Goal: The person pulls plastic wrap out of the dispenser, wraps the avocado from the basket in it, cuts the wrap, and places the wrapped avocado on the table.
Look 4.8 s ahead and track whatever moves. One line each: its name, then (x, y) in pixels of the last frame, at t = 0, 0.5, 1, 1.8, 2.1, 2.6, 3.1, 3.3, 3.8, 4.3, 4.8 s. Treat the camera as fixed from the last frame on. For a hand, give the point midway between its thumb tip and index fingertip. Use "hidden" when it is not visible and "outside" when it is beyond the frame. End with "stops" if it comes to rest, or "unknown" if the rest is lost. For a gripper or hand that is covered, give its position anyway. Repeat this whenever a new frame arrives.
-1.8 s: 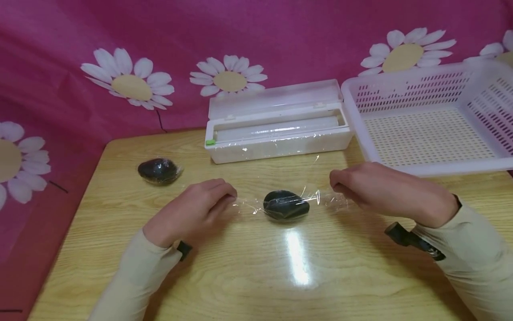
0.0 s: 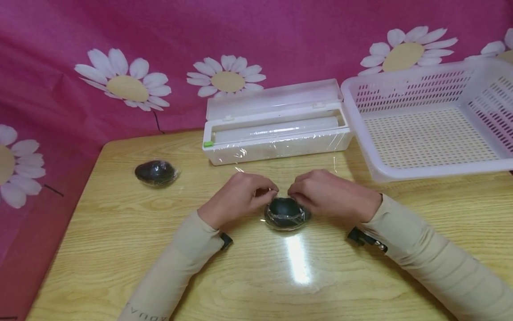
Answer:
dark avocado: (287, 213) (287, 209) (286, 204) (286, 204) (286, 203) (285, 198) (285, 197) (284, 196) (284, 191) (284, 195) (285, 198)
clear plastic wrap sheet: (284, 187) (283, 182) (283, 180) (281, 178) (281, 178) (281, 175) (282, 174) (281, 173) stops
right hand: (296, 198) (293, 191) (287, 203) (285, 206) (286, 205) (288, 198) (288, 197) (287, 196) (289, 192) (286, 195) (285, 200)

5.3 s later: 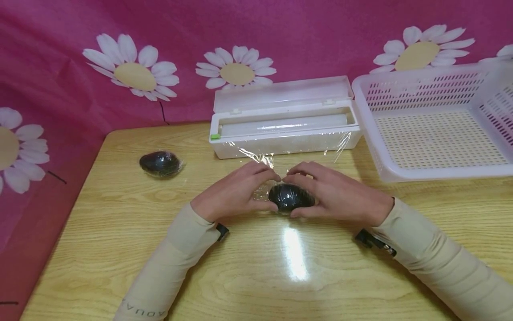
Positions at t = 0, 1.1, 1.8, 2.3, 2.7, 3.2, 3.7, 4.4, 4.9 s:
clear plastic wrap sheet: (285, 168) (285, 170) (285, 171) (275, 178) stops
left hand: (281, 193) (281, 194) (281, 192) (264, 170) (241, 144) (226, 131) (226, 132) (222, 141) (223, 143)
right hand: (288, 197) (287, 197) (287, 197) (290, 187) (291, 174) (295, 143) (275, 129) (234, 134) (220, 137)

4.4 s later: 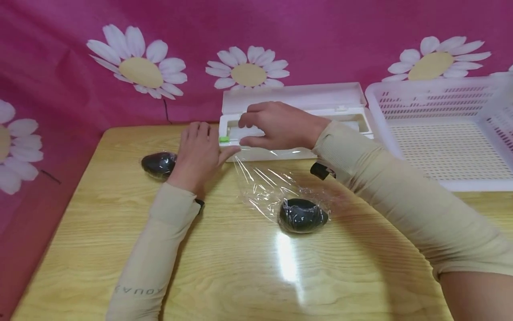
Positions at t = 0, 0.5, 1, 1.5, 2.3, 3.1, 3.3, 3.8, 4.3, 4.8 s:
green sliding cutter: (224, 139) (222, 139) hidden hidden hidden (273, 134) (278, 134) (291, 134) (300, 135) (317, 133)
right hand: (245, 138) (229, 140) (228, 142) (233, 141) (249, 141) (275, 140) (281, 139) (293, 138) (302, 136) (321, 136)

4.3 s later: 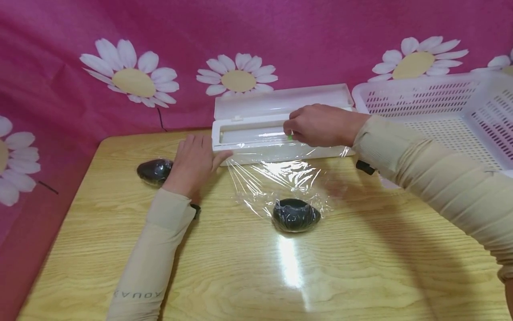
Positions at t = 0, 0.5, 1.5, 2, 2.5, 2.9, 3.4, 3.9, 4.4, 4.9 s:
dark avocado: (296, 216) (296, 216) (296, 216) (296, 216) (296, 216) (296, 216) (296, 216) (293, 214) (295, 209) (292, 204)
green sliding cutter: (290, 136) (307, 134) (338, 131) hidden hidden hidden (358, 131) stops
left hand: (224, 153) (224, 154) (223, 153) (223, 153) (224, 153) (222, 147) (232, 167) (280, 219) (286, 209) (276, 198)
right hand: (293, 138) (311, 137) (341, 134) (351, 132) (355, 130) (342, 136) (327, 179) (307, 221) (300, 216) (295, 205)

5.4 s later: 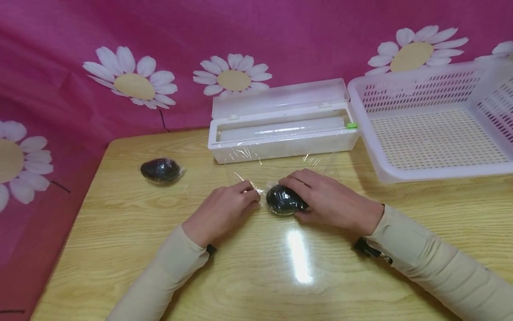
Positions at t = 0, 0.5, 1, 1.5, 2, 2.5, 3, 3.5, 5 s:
clear plastic wrap sheet: (282, 174) (285, 174) (294, 170) (298, 168) (297, 169) (297, 168) (297, 169) (300, 176) (302, 176)
left hand: (263, 201) (265, 200) (280, 198) (276, 186) (273, 186) (271, 186) (281, 196) stops
right hand: (290, 197) (290, 199) (290, 200) (290, 200) (291, 199) (290, 199) (289, 201) (326, 182) (333, 187)

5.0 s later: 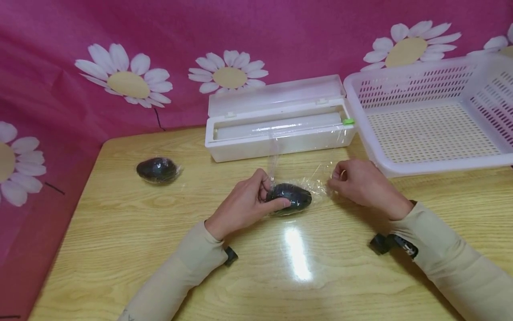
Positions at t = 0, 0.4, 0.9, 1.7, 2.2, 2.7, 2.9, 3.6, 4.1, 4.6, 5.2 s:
clear plastic wrap sheet: (300, 173) (298, 173) (293, 173) (288, 173) (286, 173) (284, 175) (284, 175) (290, 179) (287, 186) (285, 181) (287, 189)
left hand: (281, 196) (281, 196) (281, 195) (280, 190) (281, 190) (280, 190) (280, 186) (285, 186) (279, 185) (286, 181) (285, 183)
right hand: (331, 183) (329, 180) (324, 184) (314, 193) (310, 194) (302, 192) (297, 193) (289, 190) (288, 194) (285, 186) (289, 187)

